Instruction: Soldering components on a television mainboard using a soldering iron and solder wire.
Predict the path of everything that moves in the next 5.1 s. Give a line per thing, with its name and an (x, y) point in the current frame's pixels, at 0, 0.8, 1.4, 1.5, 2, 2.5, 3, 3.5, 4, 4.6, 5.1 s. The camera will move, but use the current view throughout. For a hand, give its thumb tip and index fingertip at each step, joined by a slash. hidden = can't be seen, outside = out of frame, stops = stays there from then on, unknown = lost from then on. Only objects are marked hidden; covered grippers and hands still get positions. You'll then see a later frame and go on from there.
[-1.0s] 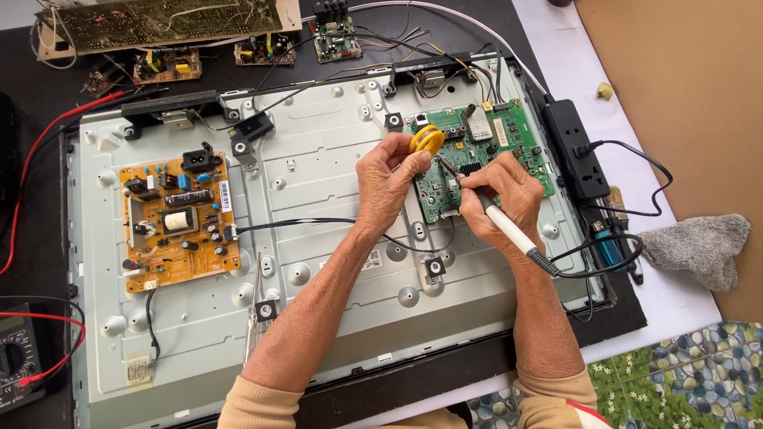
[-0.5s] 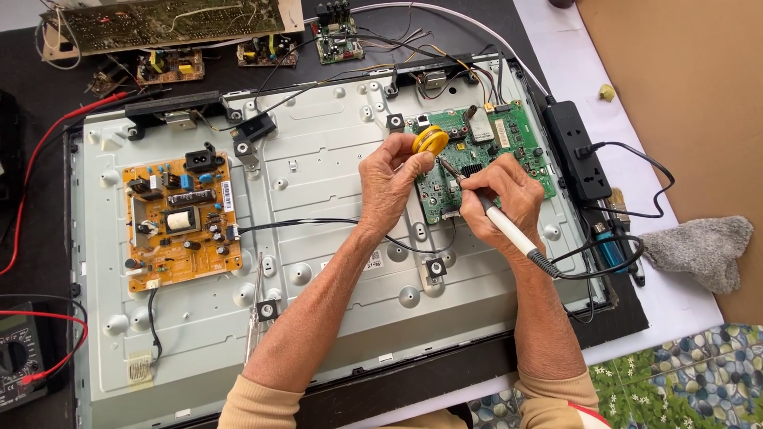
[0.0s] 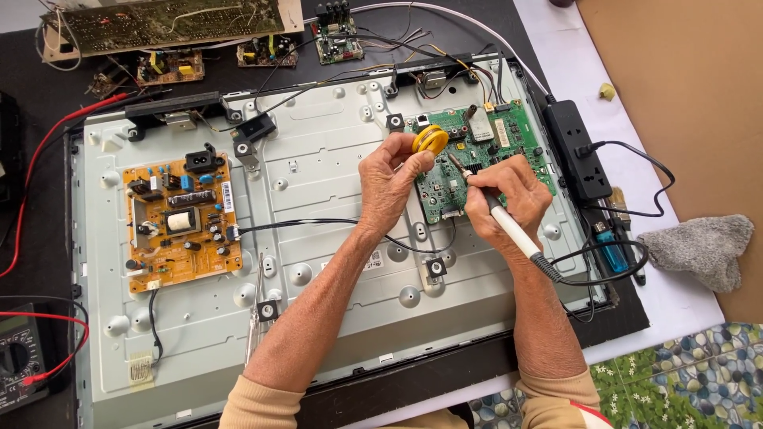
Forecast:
white-handled soldering iron: (504, 220) (494, 221) (483, 225) (483, 225) (489, 224) (491, 223) (495, 222) (496, 222) (495, 219) (525, 219) (522, 220)
right hand: (475, 181)/(470, 181) (467, 184)/(460, 184) (457, 190)/(455, 191) (458, 190)/(456, 191) (464, 188)/(459, 192) (465, 187)/(460, 191) (467, 185)/(461, 188) (468, 184)/(463, 187) (468, 188)/(465, 186) (494, 186)/(490, 186) (490, 188)/(485, 190)

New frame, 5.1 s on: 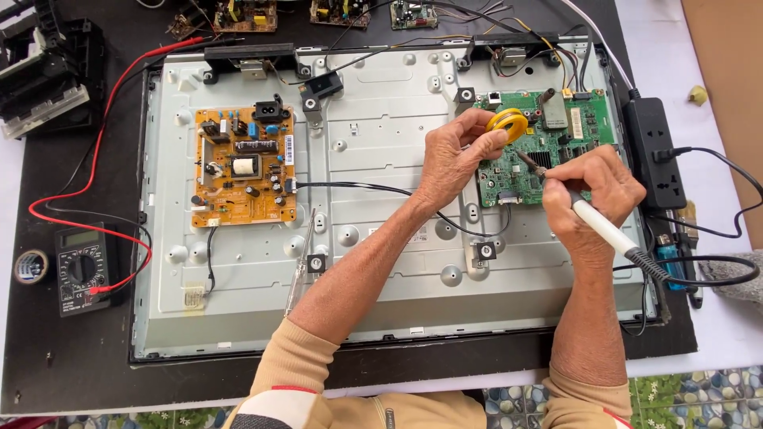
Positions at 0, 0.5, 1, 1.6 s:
white-handled soldering iron: (590, 216) (581, 215) (572, 216) (579, 224)
right hand: (559, 178)/(554, 178) (553, 178)/(548, 180) (542, 172)/(536, 180) (551, 186)/(544, 185)

